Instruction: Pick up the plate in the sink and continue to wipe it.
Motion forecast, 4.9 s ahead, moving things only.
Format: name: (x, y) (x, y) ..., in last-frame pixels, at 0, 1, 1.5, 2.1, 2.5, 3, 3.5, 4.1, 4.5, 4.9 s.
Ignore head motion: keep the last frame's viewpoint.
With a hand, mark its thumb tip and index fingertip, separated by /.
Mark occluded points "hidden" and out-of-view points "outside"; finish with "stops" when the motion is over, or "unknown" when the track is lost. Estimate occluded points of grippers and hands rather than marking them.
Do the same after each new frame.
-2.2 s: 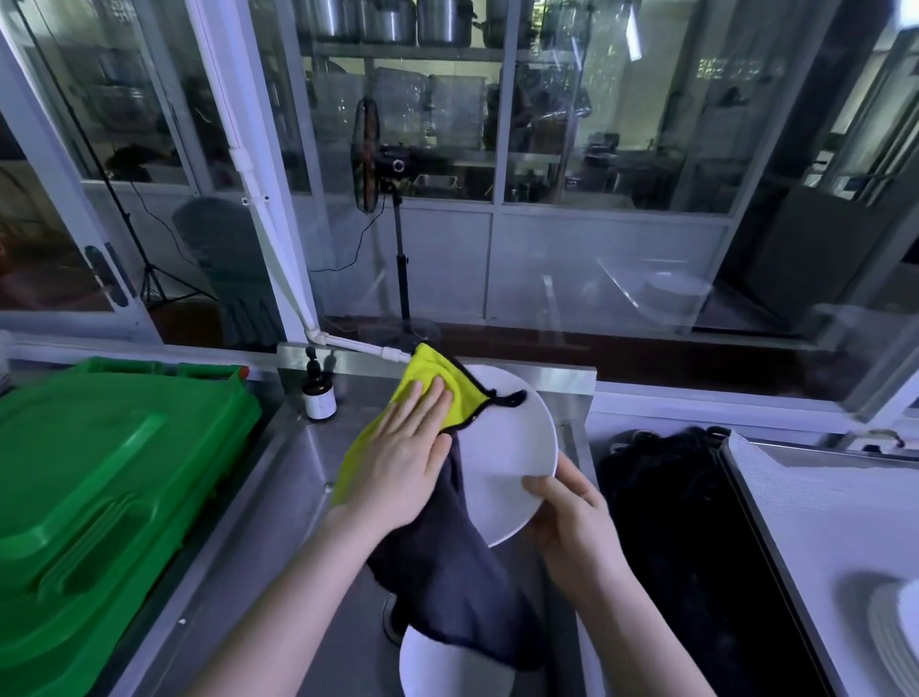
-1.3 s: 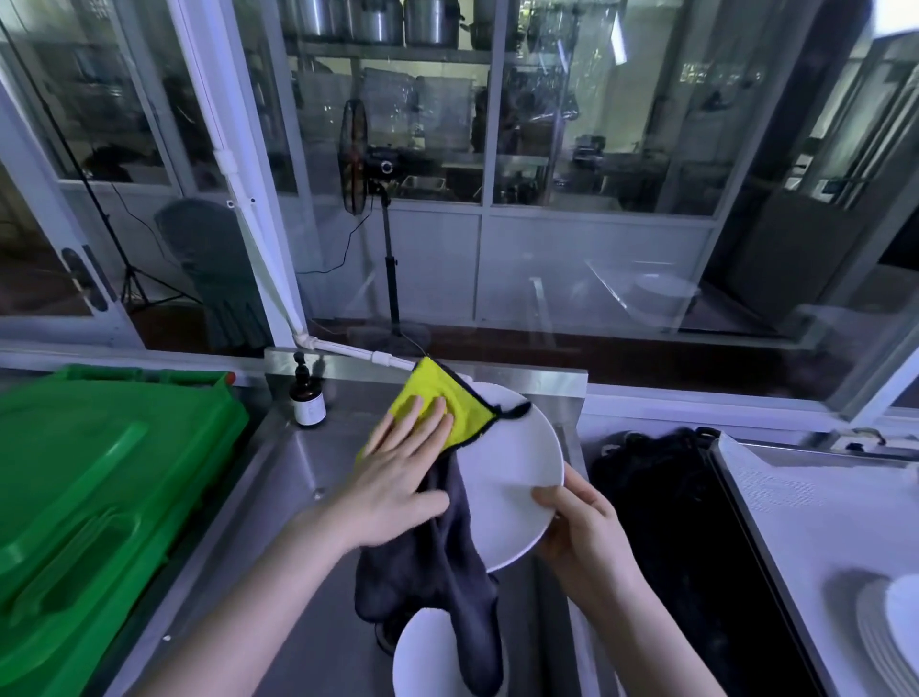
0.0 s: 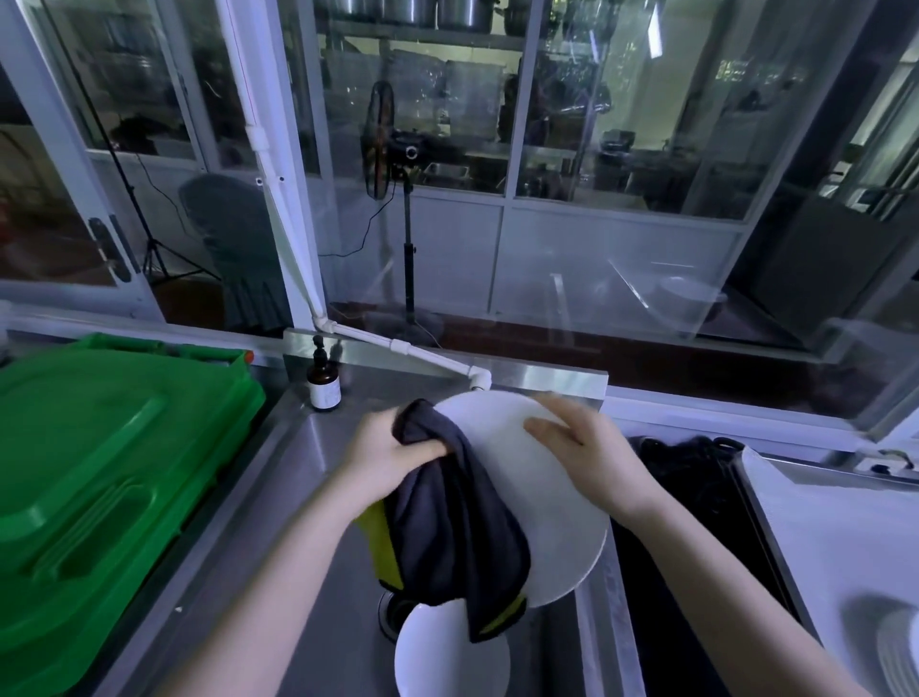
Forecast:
white round plate: (510, 496) (494, 477) (502, 491) (481, 442) (512, 512) (512, 537) (497, 470) (488, 453) (519, 511) (489, 461)
yellow and dark gray cloth: (445, 517) (434, 512) (449, 526) (458, 521) (439, 527) (433, 552) (442, 508) (464, 529) (442, 525) (457, 529)
left hand: (446, 446)/(440, 431) (433, 435)/(430, 420) (431, 446)/(428, 430) (415, 440)/(416, 446) (460, 454)/(465, 416) (465, 488)/(469, 458) (432, 431)/(429, 415) (418, 444)/(418, 459) (474, 454)/(482, 421) (420, 445)/(420, 450)
right hand: (528, 417)/(515, 409) (528, 414)/(537, 407) (543, 419)/(582, 459) (551, 417)/(564, 464) (494, 440)/(550, 453) (486, 456)/(547, 468) (531, 402)/(536, 408) (554, 421)/(546, 463) (497, 440)/(546, 455) (551, 419)/(556, 460)

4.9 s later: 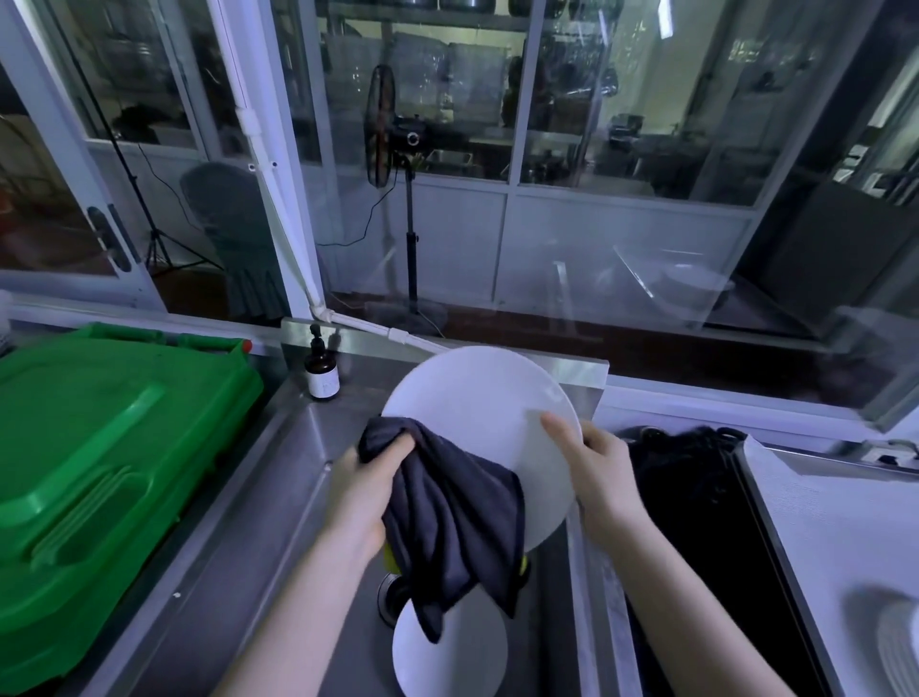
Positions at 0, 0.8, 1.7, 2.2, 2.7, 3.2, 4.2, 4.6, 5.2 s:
white round plate: (481, 450) (473, 444) (445, 439) (468, 439) (462, 466) (482, 457) (487, 460) (489, 438) (513, 400)
yellow and dark gray cloth: (448, 517) (451, 526) (412, 515) (401, 496) (392, 396) (443, 407) (396, 499) (401, 485) (448, 509)
left hand: (412, 433)/(412, 438) (406, 448)/(413, 459) (378, 442)/(373, 443) (379, 416)/(389, 430) (435, 413)/(433, 376) (473, 452)/(487, 417) (407, 451)/(411, 409) (414, 451)/(422, 406) (434, 496)/(448, 448)
right hand: (544, 407)/(550, 449) (536, 411)/(532, 445) (511, 467)/(533, 397) (517, 482)/(485, 466) (481, 476)/(482, 487) (499, 457)/(505, 477) (527, 467)/(515, 465) (536, 438)/(516, 434) (562, 408)/(547, 395)

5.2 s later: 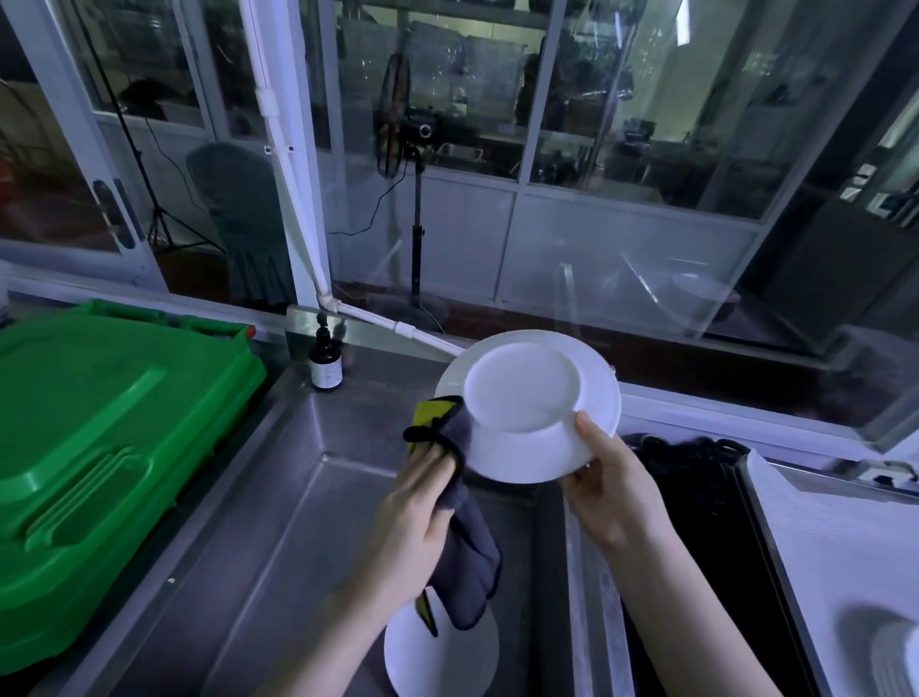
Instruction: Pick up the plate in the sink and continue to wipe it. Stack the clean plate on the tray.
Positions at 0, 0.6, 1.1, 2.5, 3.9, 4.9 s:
white round plate: (527, 404) (515, 423) (502, 432) (482, 474) (622, 522) outside
yellow and dark gray cloth: (457, 510) (453, 514) (424, 480) (417, 542) (538, 601) outside
left hand: (443, 496)/(458, 449) (440, 492)/(455, 456) (437, 439)/(451, 396) (442, 464)/(455, 427) (560, 514)/(561, 469) outside
right hand: (578, 415)/(561, 400) (562, 429)/(547, 419) (540, 438)/(526, 430) (516, 480)/(498, 472) (730, 575)/(725, 551) outside

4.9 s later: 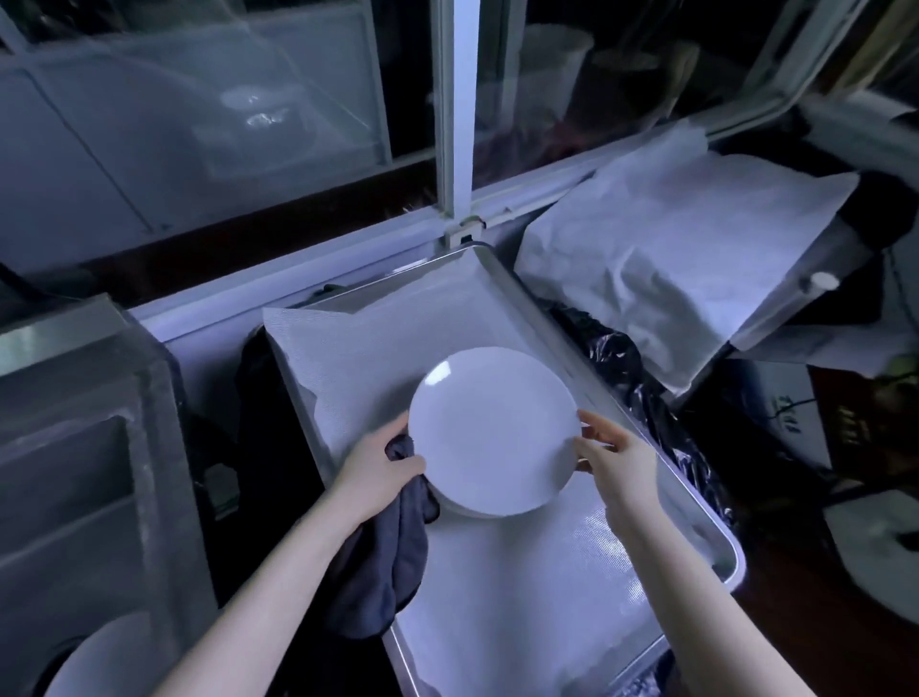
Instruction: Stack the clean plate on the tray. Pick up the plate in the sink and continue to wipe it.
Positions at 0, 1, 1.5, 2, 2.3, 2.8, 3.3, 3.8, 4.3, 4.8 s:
white round plate: (494, 430) (470, 415) stops
yellow and dark gray cloth: (383, 543) (366, 553) outside outside outside outside outside outside outside outside
white round plate: (115, 673) (115, 673) (115, 673) (115, 673) (110, 692) (133, 689) (108, 696) (30, 652) outside outside
left hand: (418, 466)/(437, 412) (392, 469)/(389, 429) (88, 595)/(96, 566) outside outside outside outside outside outside outside
right hand: (576, 448)/(574, 414) (555, 434)/(550, 407) (220, 531)/(191, 523) (64, 681)/(82, 653) (130, 665)/(156, 639) (161, 661)/(181, 636) (120, 682)/(139, 648) (21, 666)/(24, 625) outside outside

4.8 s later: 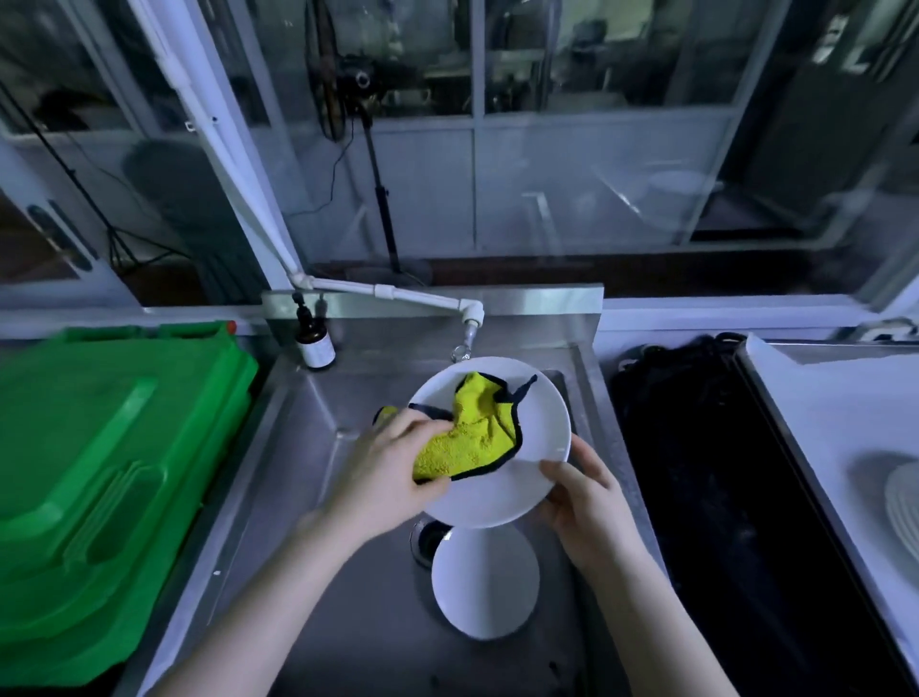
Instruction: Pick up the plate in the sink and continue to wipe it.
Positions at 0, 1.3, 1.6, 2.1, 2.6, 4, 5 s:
yellow and dark gray cloth: (462, 431) (373, 419) (398, 380) (373, 419) (415, 407) (404, 394) (356, 463)
white round plate: (487, 441) (437, 400) (454, 390) (462, 388) (445, 401) (445, 414) (457, 438)
left hand: (438, 470)/(451, 426) (366, 362)/(381, 336) (411, 429)/(429, 399) (423, 402)/(427, 353) (477, 402)/(493, 348) (480, 367)/(484, 315) (394, 360)/(402, 335)
right hand: (537, 471)/(532, 431) (468, 425)/(466, 396) (489, 417)/(489, 385) (507, 413)/(499, 377) (485, 436)/(474, 395) (488, 424)/(477, 381) (478, 355)/(450, 343)

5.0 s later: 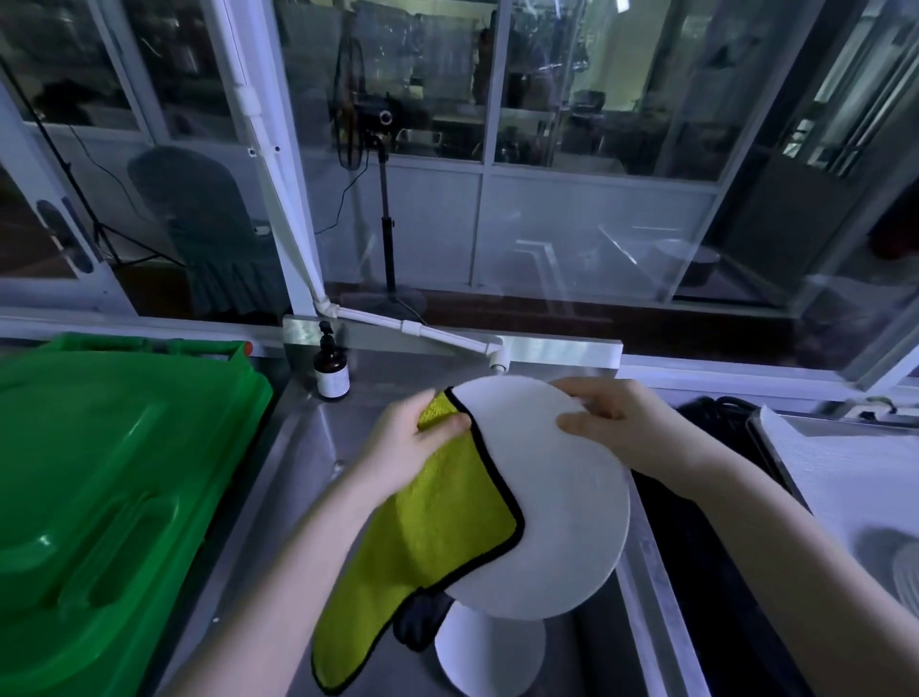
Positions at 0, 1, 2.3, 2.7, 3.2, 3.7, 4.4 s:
yellow and dark gray cloth: (424, 520) (436, 474) (437, 484) (447, 480) (451, 484) (439, 502) (444, 483)
white round plate: (518, 497) (518, 491) (529, 464) (525, 446) (531, 484) (505, 424) (498, 405)
left hand: (474, 417)/(469, 387) (497, 406)/(445, 421) (494, 377)/(456, 395) (451, 379)/(442, 407) (509, 402)/(488, 400) (430, 362)/(433, 380) (413, 351)/(415, 378)
right hand: (558, 418)/(532, 404) (526, 391)/(518, 393) (537, 368)/(540, 369) (583, 349)/(570, 365) (535, 378)/(532, 388) (561, 358)/(558, 363) (574, 344)/(571, 360)

